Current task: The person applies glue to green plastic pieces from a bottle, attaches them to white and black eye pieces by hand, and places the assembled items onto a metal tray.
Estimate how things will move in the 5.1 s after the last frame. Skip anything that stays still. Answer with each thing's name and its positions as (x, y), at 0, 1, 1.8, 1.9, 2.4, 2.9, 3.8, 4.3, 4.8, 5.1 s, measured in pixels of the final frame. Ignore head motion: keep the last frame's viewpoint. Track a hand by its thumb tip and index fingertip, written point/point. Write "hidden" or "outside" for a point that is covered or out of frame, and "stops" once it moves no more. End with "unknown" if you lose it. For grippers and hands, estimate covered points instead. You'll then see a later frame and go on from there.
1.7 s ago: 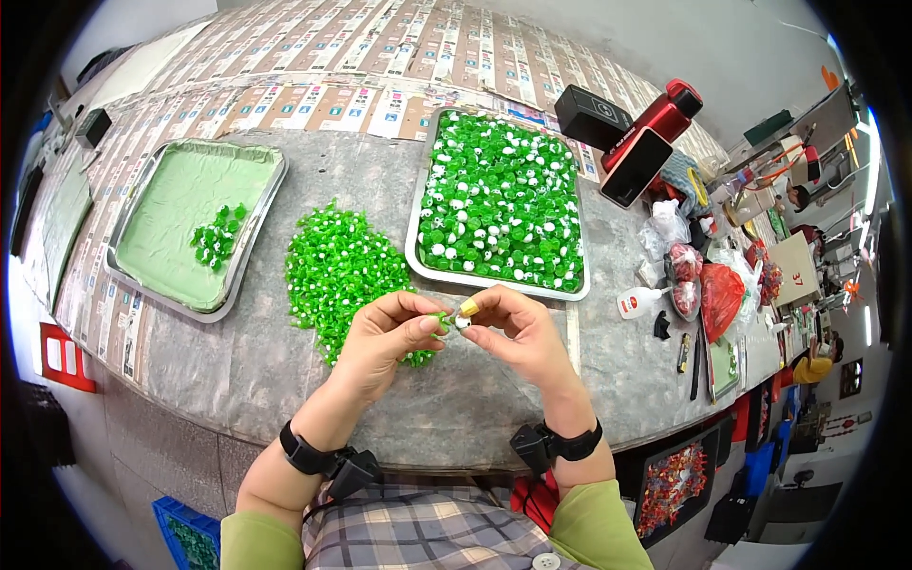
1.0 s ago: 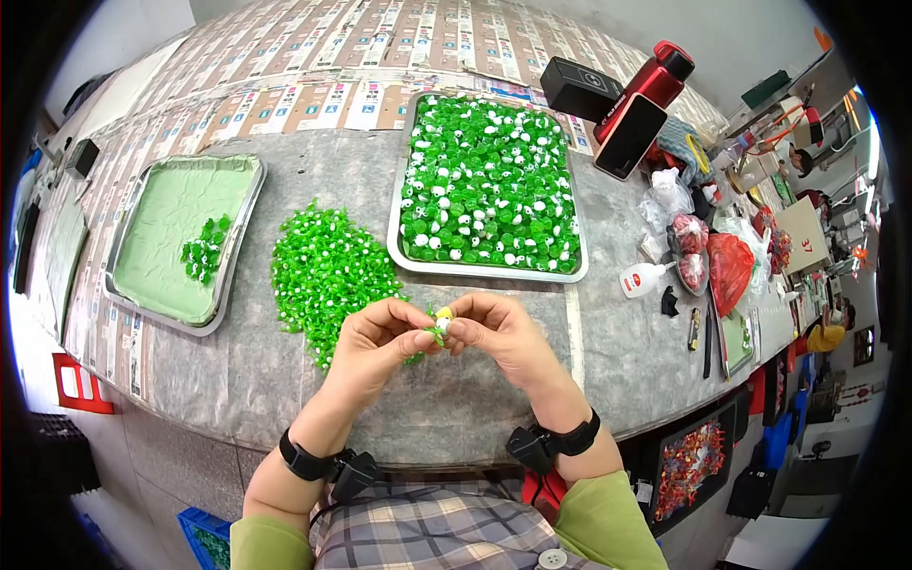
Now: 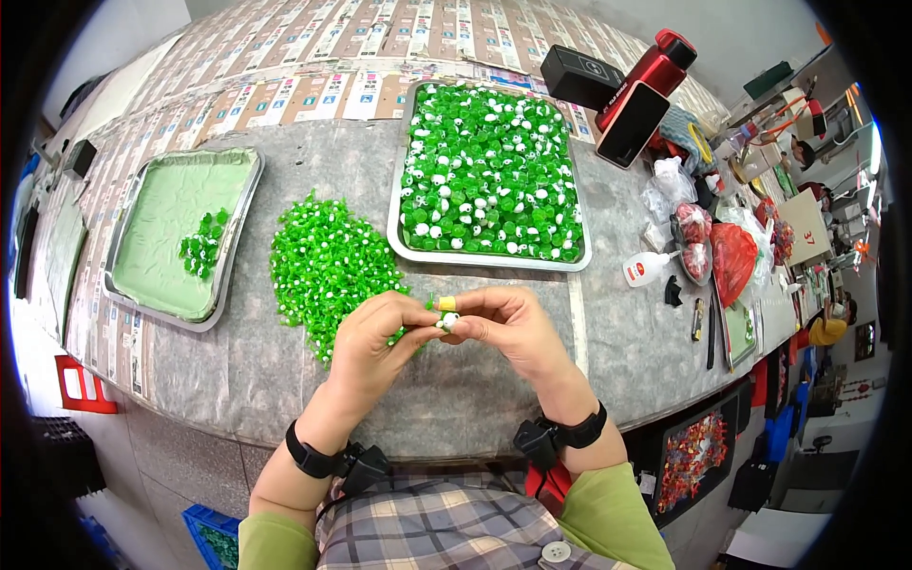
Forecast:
white plastic glue bottle: (644, 268) (644, 268) (644, 268) (644, 268) (647, 265) (650, 262) (521, 337) (511, 336) (518, 332) (529, 342)
small green plastic piece: hidden hidden (457, 305) (460, 306) (425, 319) (427, 334) (426, 318) stops
left hand: (435, 331)/(430, 320) (207, 232)/(202, 213) (394, 295)/(399, 284) (402, 301)/(407, 289) (415, 323)/(420, 307) (419, 331)/(414, 323) (411, 317)/(421, 315) unknown
right hand: (459, 321)/(443, 299) (407, 337)/(405, 319) (469, 312)/(476, 300) (467, 310)/(475, 297) (607, 258)/(608, 251) (642, 259)/(647, 251) (493, 378)/(562, 300) (478, 370)/(546, 303) (487, 362)/(556, 298) (506, 376)/(571, 307)

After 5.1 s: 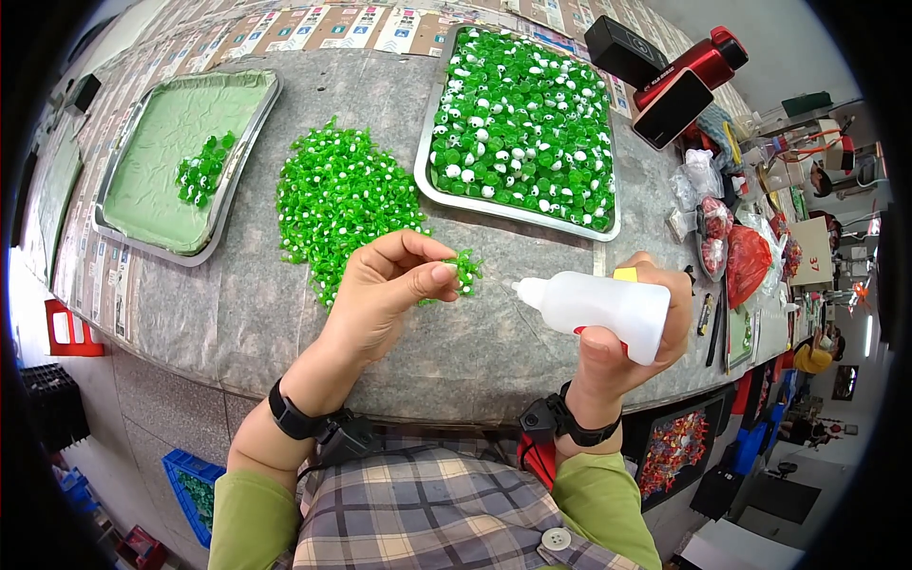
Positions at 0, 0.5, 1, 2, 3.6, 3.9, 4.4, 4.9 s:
white plastic glue bottle: (598, 309) (583, 302) (662, 261) (654, 269) stops
small green plastic piece: (455, 265) (455, 264) (436, 259) (440, 259) (461, 279) (458, 270) (192, 180) hidden
round green, white and black eye piece: hidden hidden hidden (545, 192) (475, 275) (469, 268) (196, 177) hidden
small green plastic piece: hidden hidden hidden hidden hidden hidden (473, 261) (480, 278)
left hand: (442, 265)/(446, 257) (444, 269)/(446, 253) (432, 261)/(430, 247) (427, 262)/(430, 251) (454, 285)/(450, 273) (452, 278)/(449, 268) (191, 178)/(185, 176) (457, 297)/(478, 268)
right hand: (555, 344)/(629, 277) (543, 334)/(618, 272) (658, 261)/(672, 249) (543, 202)/(554, 187) (487, 282)/(472, 252) (480, 273)/(465, 252) (485, 269)/(490, 257) (483, 284)/(481, 272)

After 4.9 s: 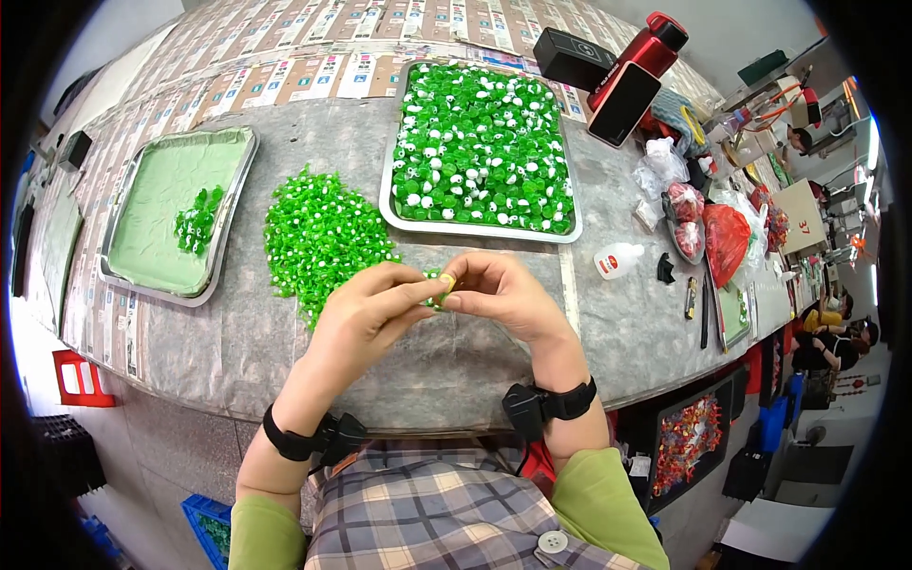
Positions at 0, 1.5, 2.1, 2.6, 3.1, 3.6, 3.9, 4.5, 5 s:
white plastic glue bottle: (617, 261) (587, 280) (524, 311) (516, 308) (530, 301) (530, 309) (532, 307) (611, 253) (604, 254)
small green plastic piece: (443, 291) (421, 299) (419, 299) (418, 296) (415, 294) (413, 291) (413, 290) (410, 280) (403, 276)
left hand: (424, 309)/(437, 281) (403, 296)/(409, 290) (401, 293)/(408, 291) (401, 293)/(408, 292) (401, 291)/(407, 295) (407, 296)/(405, 281) (408, 297)/(406, 282) (400, 283)/(402, 275) (393, 280)/(398, 273)
right hand: (447, 296)/(446, 286) (564, 330)/(617, 255) (468, 345)/(541, 286) (464, 336)/(534, 276) (478, 327)/(546, 271) (488, 331)/(548, 280) (482, 329)/(544, 278) (604, 255)/(621, 235) (519, 201)/(529, 190)

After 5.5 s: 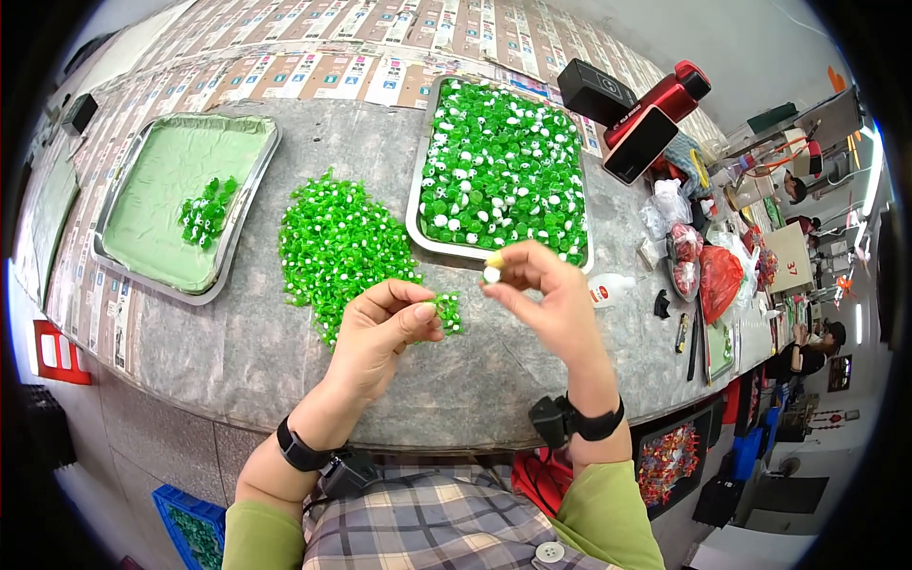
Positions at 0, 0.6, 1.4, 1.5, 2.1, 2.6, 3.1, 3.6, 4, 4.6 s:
white plastic glue bottle: (608, 289) (608, 289) (608, 289) (608, 289) (608, 289) (608, 289) (608, 289) (608, 289) (608, 289) (632, 286)
small green plastic piece: (435, 304) (458, 325) (458, 325) (461, 329) (405, 282) hidden hidden hidden hidden hidden
round green, white and black eye piece: (492, 274) (469, 322) (471, 323) (472, 326) (416, 276) hidden hidden hidden hidden hidden
small green plastic piece: hidden hidden hidden hidden hidden (457, 330) (480, 333) (471, 330) (443, 314) (455, 328)
left hand: (425, 306)/(428, 297) (448, 325)/(449, 313) (451, 333)/(450, 320) (453, 336)/(451, 323) (392, 286)/(387, 279) (295, 241)/(288, 216) (470, 342)/(471, 331) (461, 338)/(465, 318) (434, 316)/(440, 309) (441, 323)/(446, 312)
right hand: (495, 283)/(503, 263) (479, 333)/(475, 310) (484, 327)/(475, 306) (485, 328)/(473, 306) (485, 304)/(485, 294) (471, 336)/(473, 327) (487, 341)/(488, 313) (481, 338)/(481, 326) (565, 310)/(569, 301) (617, 291)/(626, 273)

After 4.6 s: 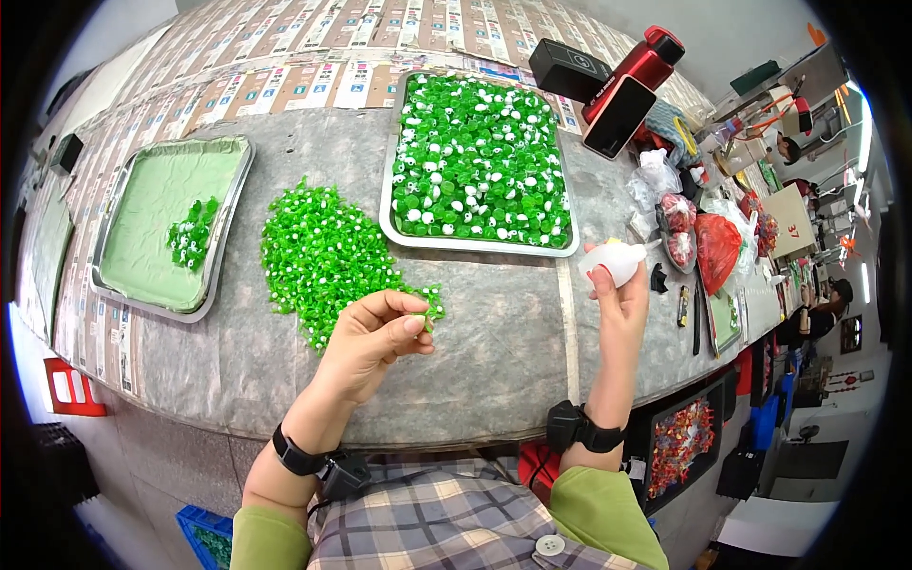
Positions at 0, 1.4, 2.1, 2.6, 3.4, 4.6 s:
white plastic glue bottle: (614, 261) (534, 330) (530, 336) (571, 303) (598, 278) (598, 278)
small green plastic piece: (428, 322) (420, 321) (418, 314) (418, 310) (409, 306) (408, 303)
left hand: (413, 318)/(418, 307) (406, 317)/(410, 314) (407, 315)/(408, 304) (407, 313)/(408, 301) (399, 308)/(400, 298) (396, 306)/(398, 295)
right hand: (597, 268)/(607, 248) (496, 360)/(555, 303) (497, 358)/(552, 309) (557, 313)/(588, 280) (629, 267)/(658, 255) (457, 270)/(468, 257)

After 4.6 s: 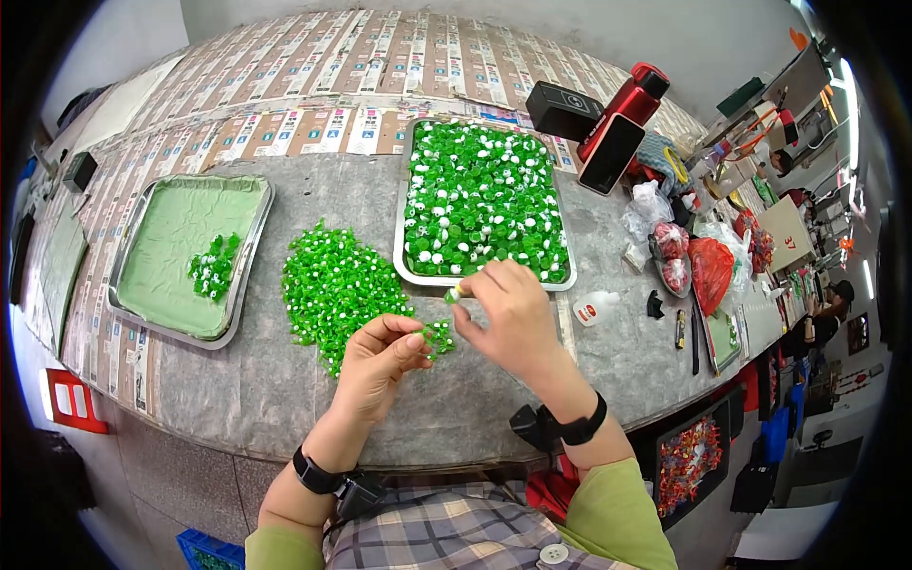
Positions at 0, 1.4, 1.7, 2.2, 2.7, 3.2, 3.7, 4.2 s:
small green plastic piece: (426, 333) (436, 345) (444, 350) (443, 343) (211, 270) hidden hidden hidden
round green, white and black eye piece: (452, 296) (448, 342) (456, 349) (452, 340) (218, 264) hidden hidden hidden
small green plastic piece: hidden hidden hidden hidden hidden (458, 324) (443, 350) (422, 328)
left hand: (415, 336)/(417, 326) (432, 347)/(430, 336) (439, 357)/(437, 347) (434, 347)/(430, 340) (216, 268)/(208, 264) (397, 325)/(399, 314) (426, 341)/(437, 335) (414, 328)/(431, 314)
right hand: (470, 303)/(479, 292) (459, 349)/(456, 334) (464, 352)/(454, 332) (470, 337)/(457, 319) (461, 331)/(467, 325) (460, 330)/(467, 326) (467, 351)/(472, 343) (591, 310)/(610, 297)

